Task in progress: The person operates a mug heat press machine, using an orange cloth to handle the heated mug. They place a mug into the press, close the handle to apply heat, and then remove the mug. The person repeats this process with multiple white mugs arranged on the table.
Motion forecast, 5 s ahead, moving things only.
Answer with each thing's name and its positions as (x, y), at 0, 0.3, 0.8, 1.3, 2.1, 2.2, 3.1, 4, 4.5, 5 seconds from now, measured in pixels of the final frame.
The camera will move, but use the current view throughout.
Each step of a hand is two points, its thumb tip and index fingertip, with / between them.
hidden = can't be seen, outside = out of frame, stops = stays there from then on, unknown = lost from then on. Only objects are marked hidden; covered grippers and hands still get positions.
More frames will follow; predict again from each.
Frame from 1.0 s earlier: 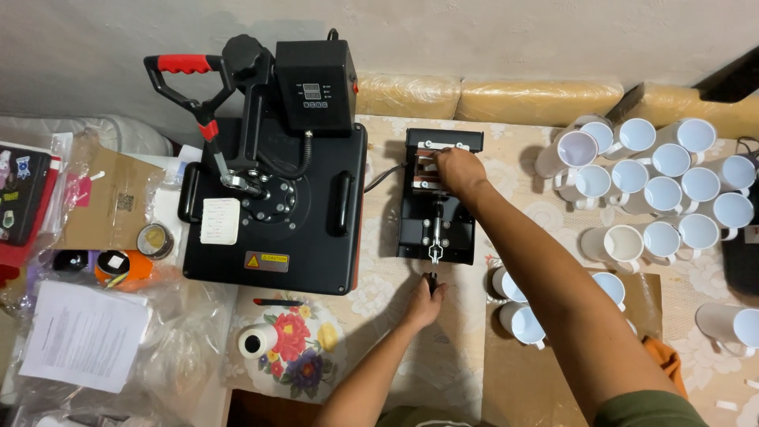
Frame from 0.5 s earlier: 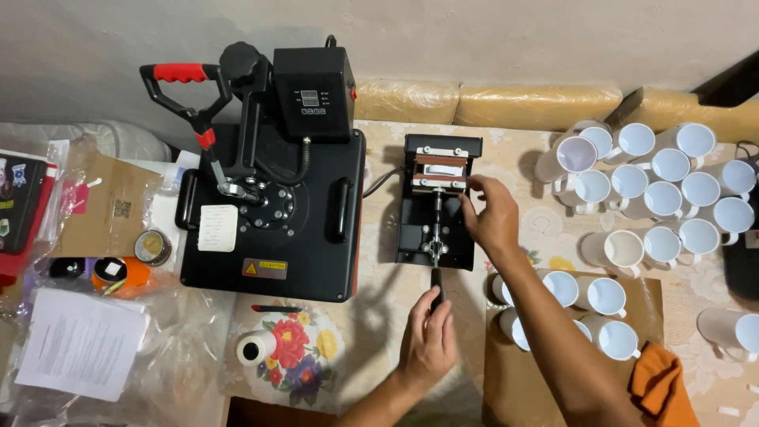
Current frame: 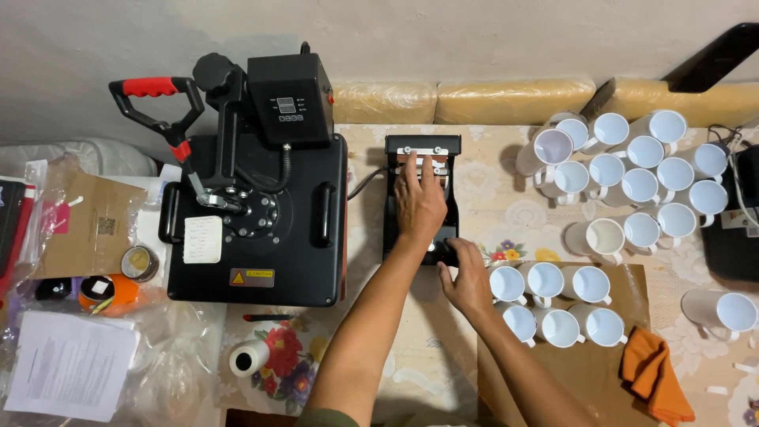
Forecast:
orange cloth: (653, 374) (653, 374) (649, 363) (670, 371) (476, 248) (477, 247) (463, 238) (457, 230) (452, 227) (442, 225)
left hand: (435, 176)/(427, 157) (430, 177)/(422, 168) (424, 175)/(420, 178) (422, 172)/(416, 176) (424, 172)/(420, 174) (424, 172)/(420, 173) (423, 171)/(420, 173) (422, 172)/(425, 194) stops
right hand: (441, 263)/(448, 240) (486, 284)/(491, 274) (627, 363)/(671, 363) (674, 372)/(670, 361) (451, 243)/(470, 220) (446, 232)/(466, 223) (439, 268)/(436, 216) (437, 245)/(435, 218) (440, 249)/(437, 213) (441, 249)/(436, 225)

